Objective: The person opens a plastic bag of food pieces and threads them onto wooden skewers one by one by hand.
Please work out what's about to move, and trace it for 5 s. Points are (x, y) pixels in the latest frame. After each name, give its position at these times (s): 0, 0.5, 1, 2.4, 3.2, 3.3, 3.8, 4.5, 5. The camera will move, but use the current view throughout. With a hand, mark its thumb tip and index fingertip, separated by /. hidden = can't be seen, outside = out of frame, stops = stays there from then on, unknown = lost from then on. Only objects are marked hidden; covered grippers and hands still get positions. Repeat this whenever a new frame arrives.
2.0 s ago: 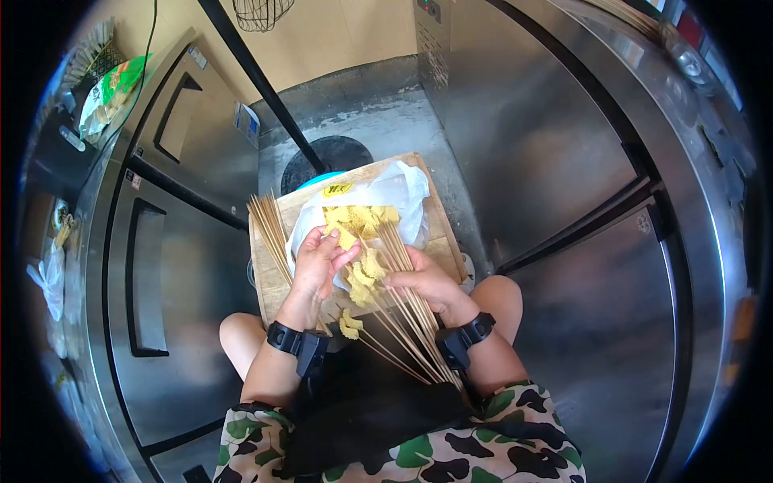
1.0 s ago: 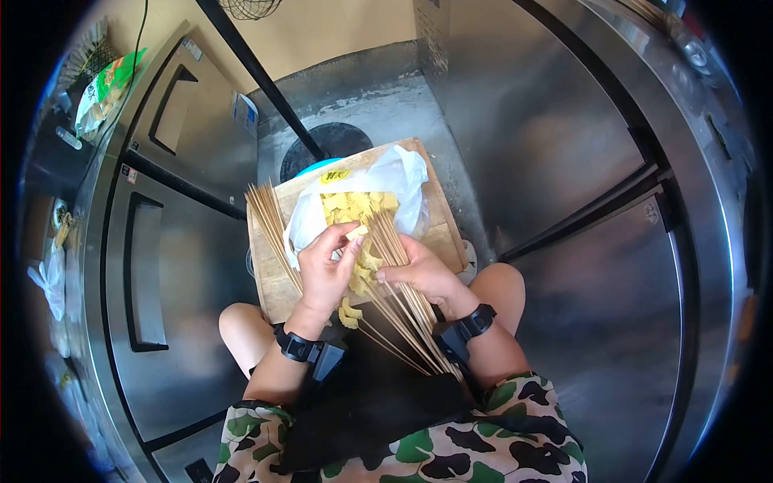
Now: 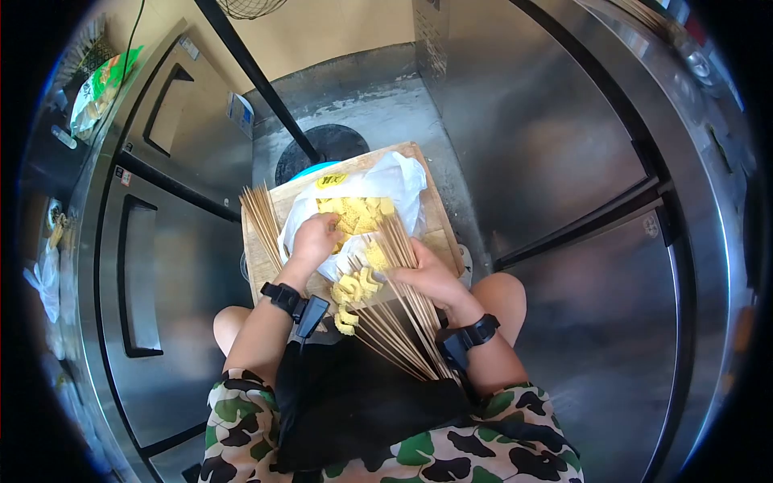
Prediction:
yellow food piece: hidden (326, 230) (326, 279) (334, 247) (354, 270) (359, 275) (370, 275) hidden hidden
left hand: (340, 231)/(335, 219) (324, 229)/(321, 224) (334, 278)/(333, 280) (333, 240)/(327, 224) (343, 252)/(354, 251) (351, 259)/(360, 257) (364, 264)/(361, 273) (338, 235)/(338, 231) (329, 241)/(329, 231)
right hand: (389, 272)/(388, 244) (392, 271)/(387, 243) (386, 275)/(379, 250) (369, 291)/(366, 276) (372, 294)/(367, 273) (372, 292)/(366, 269) (392, 282)/(385, 277) (385, 278)/(381, 267) (374, 288)/(376, 276)

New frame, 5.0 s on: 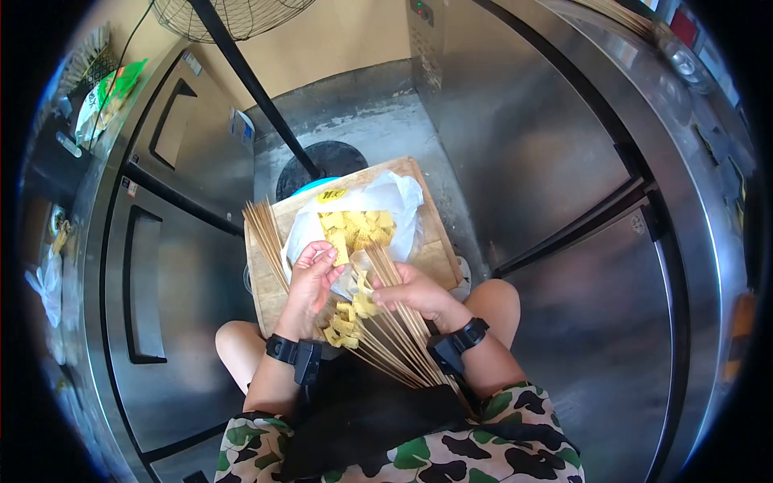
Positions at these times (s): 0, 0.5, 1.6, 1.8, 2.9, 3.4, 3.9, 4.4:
yellow food piece: (338, 249) (346, 252) (374, 287) (373, 292) hidden hidden hidden hidden
yellow food piece: hidden hidden hidden hidden (341, 251) (350, 253) (345, 261) (371, 285)
left hand: (331, 252)/(330, 243) (347, 259)/(342, 248) (368, 272)/(372, 274) (367, 267)/(370, 271) (340, 251)/(341, 245) (351, 256)/(349, 245) (352, 263)/(348, 251) (366, 273)/(368, 275)
right hand: (375, 296)/(376, 285) (374, 295)/(378, 283) (379, 292)/(375, 275) (385, 296)/(375, 282) (379, 296)/(371, 274) (377, 298)/(368, 275) (371, 300)/(362, 274) (376, 298)/(370, 270)

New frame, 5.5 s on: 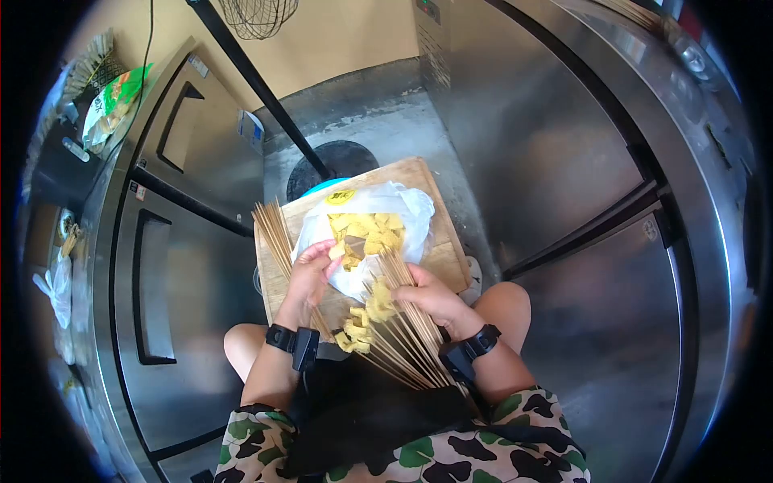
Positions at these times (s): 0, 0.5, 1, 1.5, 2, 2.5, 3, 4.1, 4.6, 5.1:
yellow food piece: (337, 250) (352, 258) (359, 259) (369, 271) (386, 291) hidden hidden hidden hidden hidden
yellow food piece: hidden hidden hidden hidden hidden hidden (344, 251) (364, 273) (350, 262) (359, 271)
left hand: (332, 255)/(334, 242) (348, 257)/(348, 246) (360, 263)/(357, 252) (360, 259)/(363, 251) (383, 275)/(385, 280) (364, 234)/(369, 223) (342, 244)/(339, 243) (364, 278)/(361, 268) (345, 259)/(340, 256) (357, 274)/(352, 264)
right hand: (390, 294)/(382, 273) (385, 301)/(386, 283) (384, 300)/(385, 281) (383, 301)/(382, 279) (392, 292)/(388, 270) (394, 290)/(389, 284) (386, 295)/(382, 290) (378, 294)/(372, 289) stops

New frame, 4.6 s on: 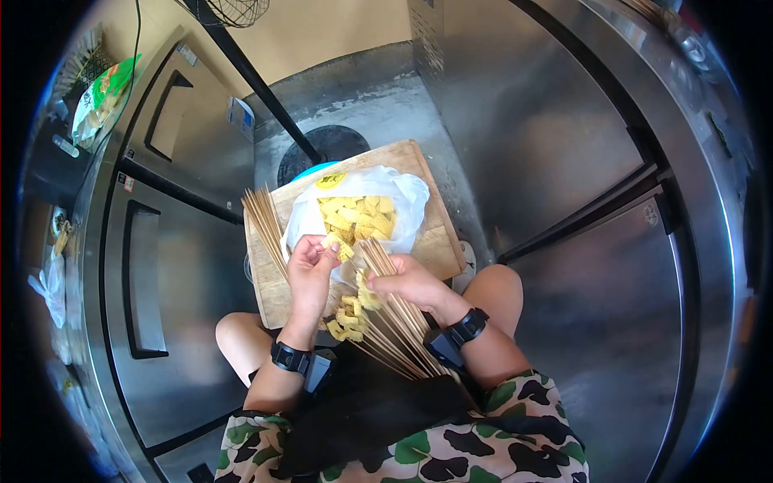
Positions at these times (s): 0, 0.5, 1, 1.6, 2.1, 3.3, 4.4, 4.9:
yellow food piece: (339, 246) (350, 256) (365, 269) hidden hidden hidden hidden hidden
yellow food piece: hidden hidden hidden hidden (331, 245) (354, 268) hidden hidden
left hand: (335, 244)/(329, 241) (347, 259)/(342, 249) (358, 259)/(360, 260) (336, 227)/(342, 216) (323, 237)/(325, 229) (343, 257)/(344, 252) (345, 236)/(350, 227) (374, 259)/(375, 258)
right hand: (369, 283)/(368, 282) (368, 284)/(366, 281) (371, 278)/(365, 274) (385, 274)/(377, 260) (368, 283)/(362, 270) (369, 292)/(359, 265) (385, 280)/(378, 245) (382, 280)/(372, 257)

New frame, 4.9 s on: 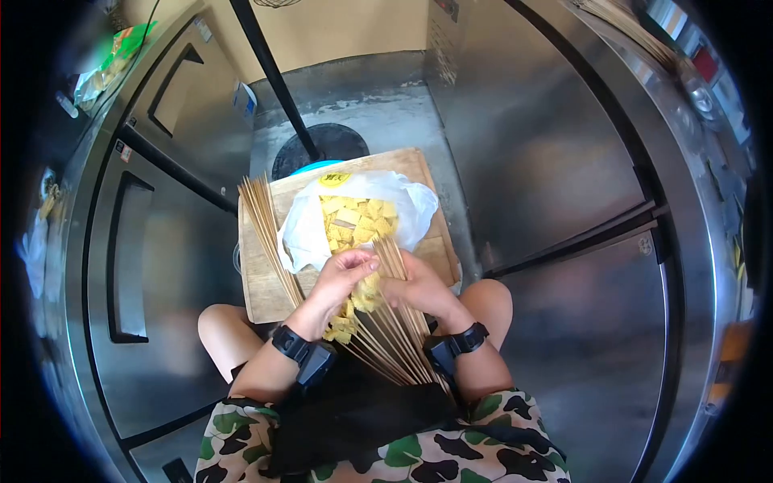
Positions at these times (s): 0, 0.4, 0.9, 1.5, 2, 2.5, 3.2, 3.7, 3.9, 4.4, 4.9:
yellow food piece: hidden hidden hidden hidden hidden hidden (342, 230) (347, 241) (352, 246) (352, 260) (369, 281)
left hand: (377, 262)/(377, 262) (370, 270)/(369, 262) (361, 269)/(354, 260) (368, 265)/(366, 250) (375, 272)/(376, 273) (345, 238)/(347, 230) (336, 221)/(337, 219) (348, 242)/(346, 232) (353, 253)/(351, 240) (345, 244)/(351, 238) (369, 267)/(370, 268)
right hand: (385, 284)/(376, 260) (383, 286)/(377, 260) (372, 307)/(372, 271) (391, 292)/(384, 270) (381, 297)/(374, 275) (386, 288)/(375, 279) (378, 284)/(372, 275) (374, 289)/(376, 278) (374, 289)/(377, 277) (370, 296)/(373, 280) (376, 291)/(370, 261)

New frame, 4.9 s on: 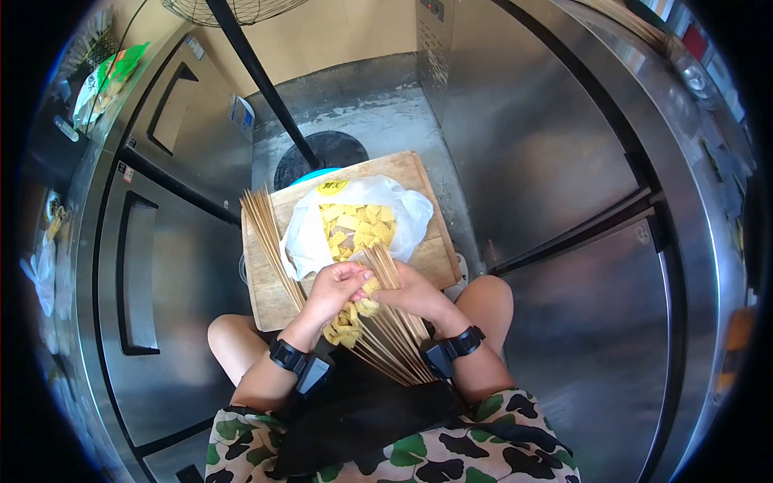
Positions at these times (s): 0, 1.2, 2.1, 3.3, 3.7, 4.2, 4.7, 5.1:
yellow food piece: hidden (336, 240) (346, 247) (372, 282) hidden hidden hidden hidden
yellow food piece: hidden hidden hidden hidden hidden (345, 240) (356, 253) (360, 262)
left hand: (368, 271)/(370, 272) (334, 238)/(333, 232) (347, 251)/(342, 240) (348, 247)/(348, 243) (342, 245)/(341, 234) (344, 241)/(344, 229) (359, 260)/(357, 248) (354, 250)/(359, 246)
right hand: (375, 294)/(369, 266) (381, 300)/(373, 278) (380, 297)/(372, 272) (392, 291)/(380, 277) unknown

